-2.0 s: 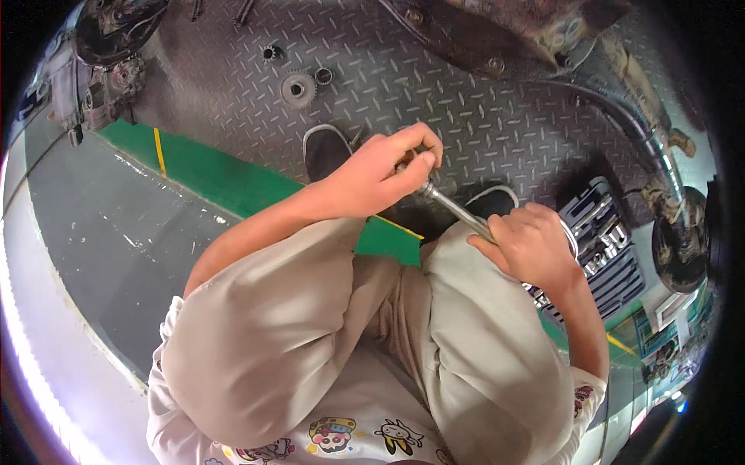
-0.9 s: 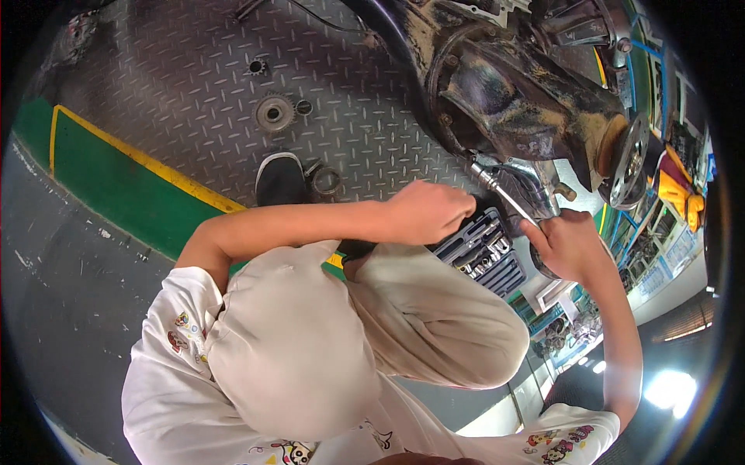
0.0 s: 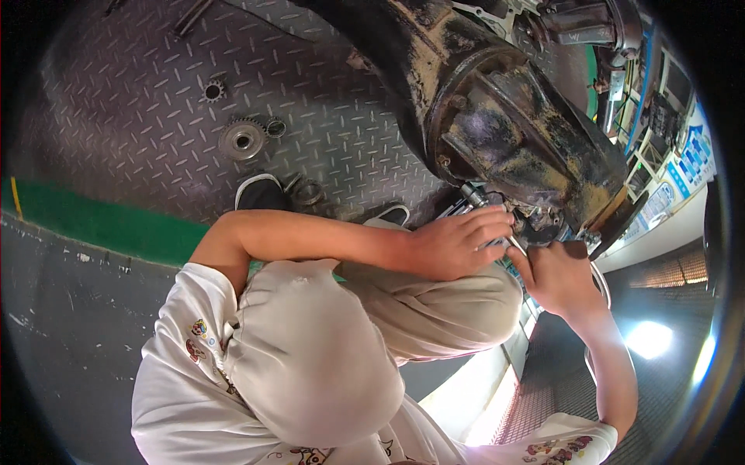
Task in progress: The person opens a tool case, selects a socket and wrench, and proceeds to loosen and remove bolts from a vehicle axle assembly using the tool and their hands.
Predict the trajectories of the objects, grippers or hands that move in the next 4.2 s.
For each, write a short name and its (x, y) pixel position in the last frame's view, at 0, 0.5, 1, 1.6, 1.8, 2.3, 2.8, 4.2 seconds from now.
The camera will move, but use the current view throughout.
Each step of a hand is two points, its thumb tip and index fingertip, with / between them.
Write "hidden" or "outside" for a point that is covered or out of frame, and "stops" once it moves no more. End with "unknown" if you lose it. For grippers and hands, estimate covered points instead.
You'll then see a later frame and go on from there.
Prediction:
chrome speed brace wrench with socket: (536, 263) (532, 281) (574, 266) (588, 353) (587, 357) (607, 346) (617, 338) (623, 312)
left hand: (487, 261)/(497, 251) (492, 261)/(505, 245) (493, 250)/(496, 238) (577, 299)/(572, 284) (589, 302)/(575, 290) (593, 300)/(581, 288) (578, 327)/(587, 308) (581, 347)/(594, 293)
right hand: (517, 251)/(537, 270) (529, 294)/(540, 278) (558, 416)/(556, 403) (547, 442)/(543, 414) (548, 439)/(544, 411) (584, 427)/(577, 411) (601, 413)/(585, 395) (612, 412)/(591, 402)

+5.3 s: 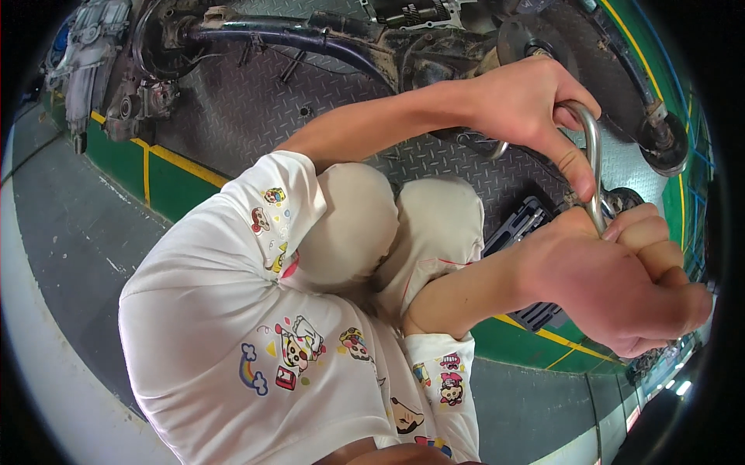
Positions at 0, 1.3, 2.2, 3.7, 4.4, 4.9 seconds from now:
chrome speed brace wrench with socket: (579, 113) (580, 119) (572, 131) (573, 232) (577, 244) (579, 237)
left hand: (571, 202)/(540, 113) (567, 190)/(552, 130) (563, 211)/(534, 135) (581, 278)/(559, 263) (556, 254)/(549, 242) (523, 227)/(535, 219)

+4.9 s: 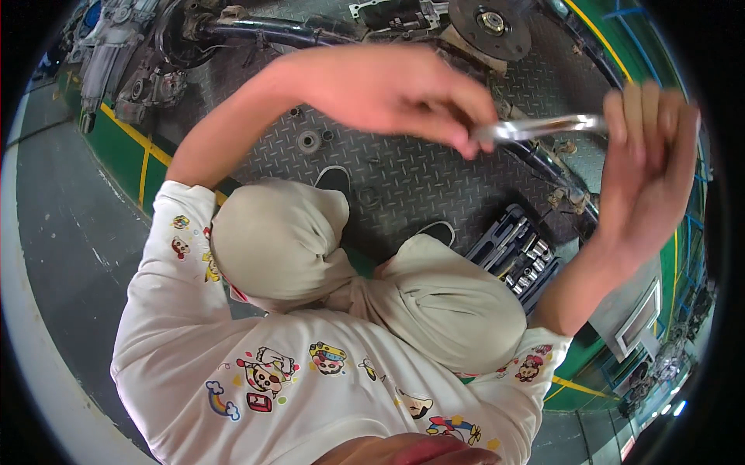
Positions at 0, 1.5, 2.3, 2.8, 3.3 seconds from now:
chrome speed brace wrench with socket: (530, 128) (540, 186) (468, 187) stops
left hand: (474, 148)/(487, 144) (482, 144)/(508, 141) (414, 127)/(432, 119) stops

